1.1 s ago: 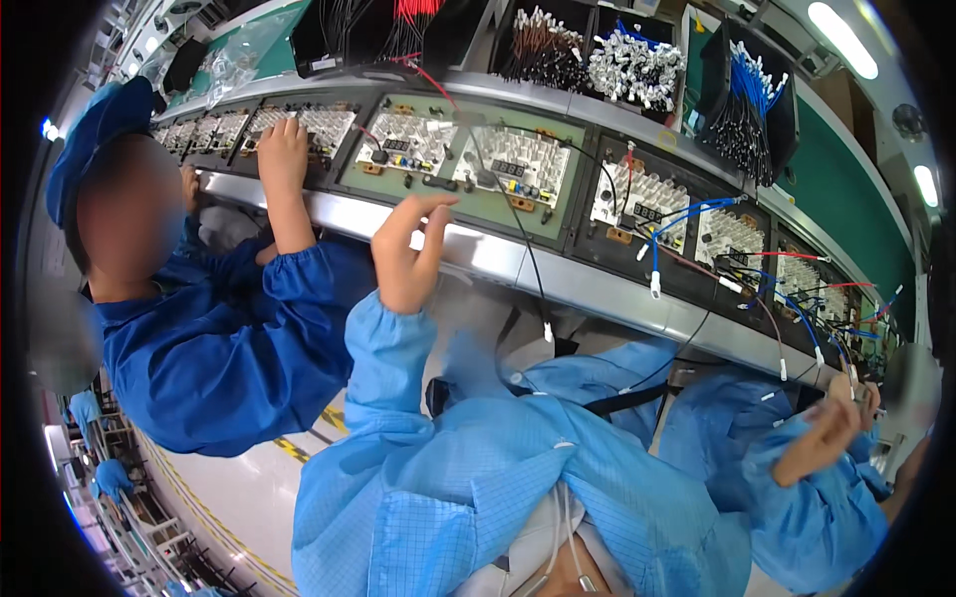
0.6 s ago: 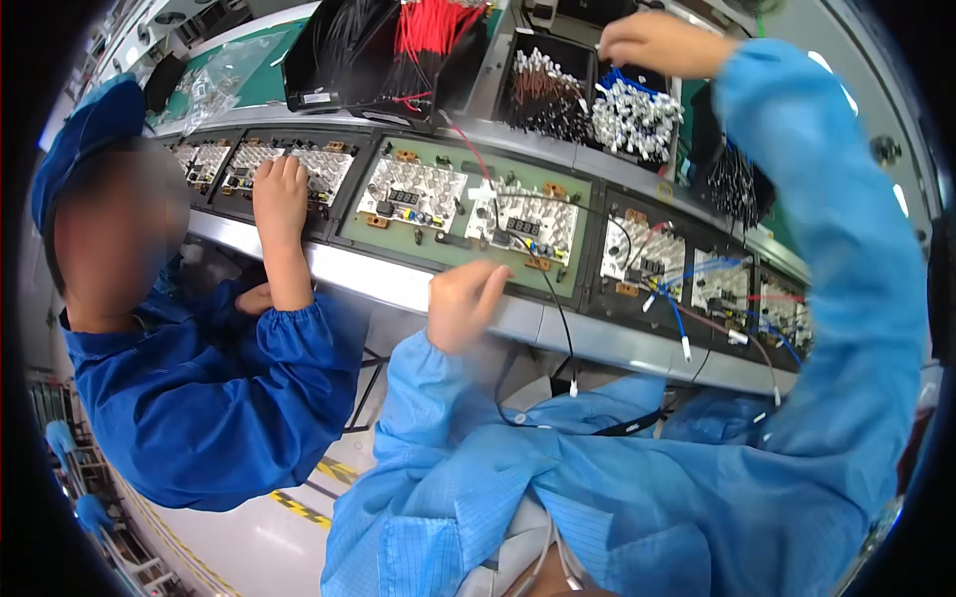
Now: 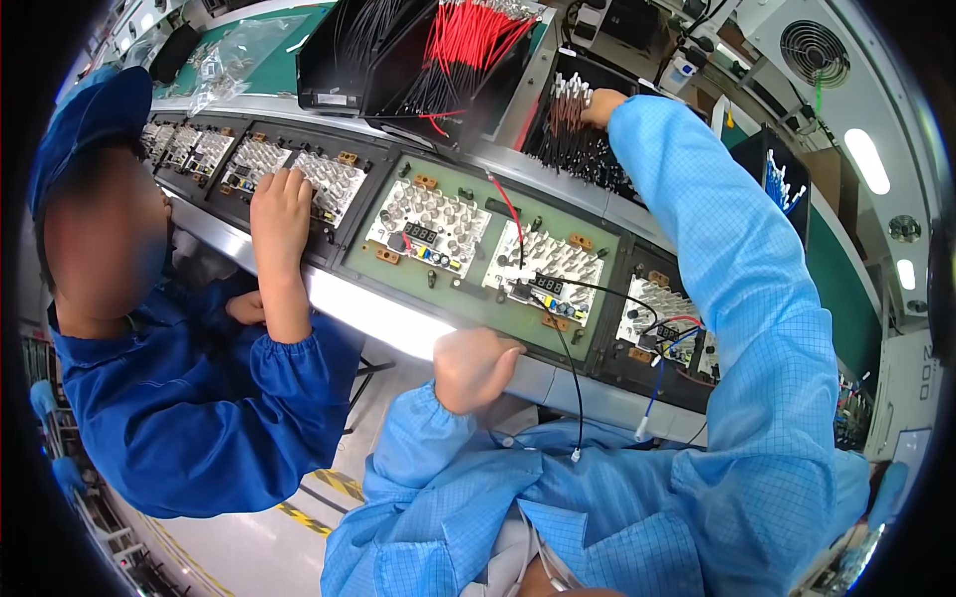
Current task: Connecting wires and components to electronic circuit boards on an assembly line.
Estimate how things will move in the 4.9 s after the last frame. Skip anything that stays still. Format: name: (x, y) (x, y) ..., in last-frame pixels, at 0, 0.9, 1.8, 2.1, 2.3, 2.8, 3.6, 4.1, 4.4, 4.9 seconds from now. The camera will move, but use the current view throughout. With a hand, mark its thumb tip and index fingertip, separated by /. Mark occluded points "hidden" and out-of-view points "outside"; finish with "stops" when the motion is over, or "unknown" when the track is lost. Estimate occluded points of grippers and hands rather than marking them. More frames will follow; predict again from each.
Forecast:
brown wire with white connector: hidden (566, 363) (299, 323) (339, 260) (336, 268) (351, 258) (376, 276) (403, 273) (411, 286) (411, 286)
brown wire with white connector: hidden (573, 409) (687, 403) (684, 543) (674, 315) (682, 261) (577, 247) (580, 246) (580, 268) (568, 278)
left hand: (510, 346)/(514, 348) (491, 373)/(489, 308) (362, 264)/(364, 257) (391, 235)/(390, 228) (386, 241)/(387, 231) (390, 238)/(389, 229) (402, 242)/(403, 233) (393, 249)/(400, 238) (357, 217)/(370, 208) (343, 230)/(357, 223)
right hand: (575, 118)/(588, 115) (562, 223)/(589, 227) (661, 157)/(666, 149) (748, 264)/(733, 238) (648, 168)/(655, 164) (644, 154)/(649, 153) (554, 264)/(551, 250) (554, 262)/(552, 250) (563, 270)/(558, 258) (555, 275)/(552, 264)

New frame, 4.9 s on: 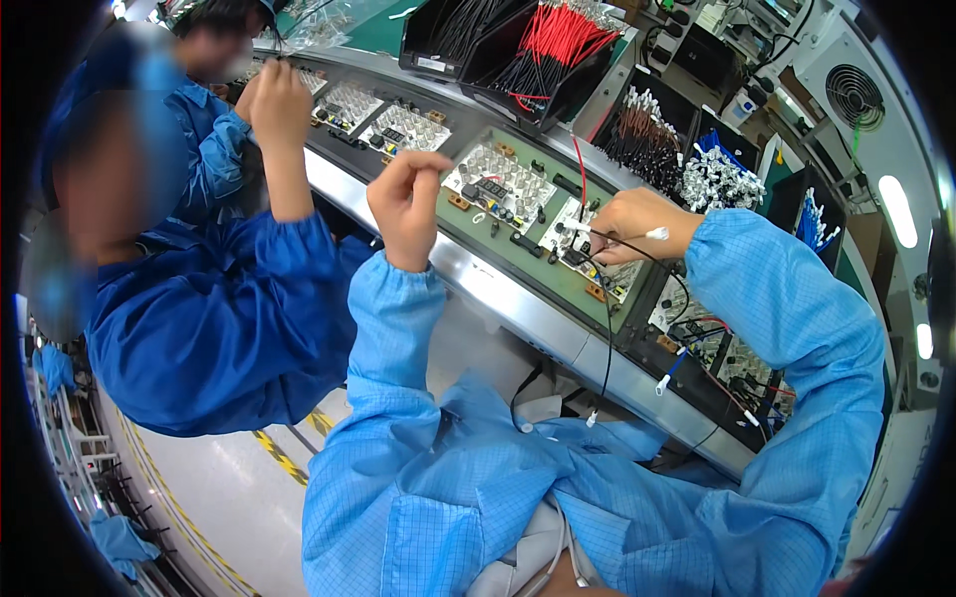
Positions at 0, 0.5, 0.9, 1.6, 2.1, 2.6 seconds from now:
brown wire with white connector: (624, 239) (598, 246) (587, 256) stops
black wire with white connector: hidden hidden hidden (398, 10) (350, 197) (377, 174)
left hand: (428, 165)/(443, 161) (458, 23)/(460, 21) (452, 38)/(450, 39) (402, 37)/(414, 37) (423, 175)/(436, 169) (459, 169)/(466, 168)
right hand: (604, 259)/(603, 249) (619, 252)/(611, 243) (721, 196)/(715, 190) (727, 131)/(729, 131) (721, 143)/(729, 141) (725, 153)/(734, 148)

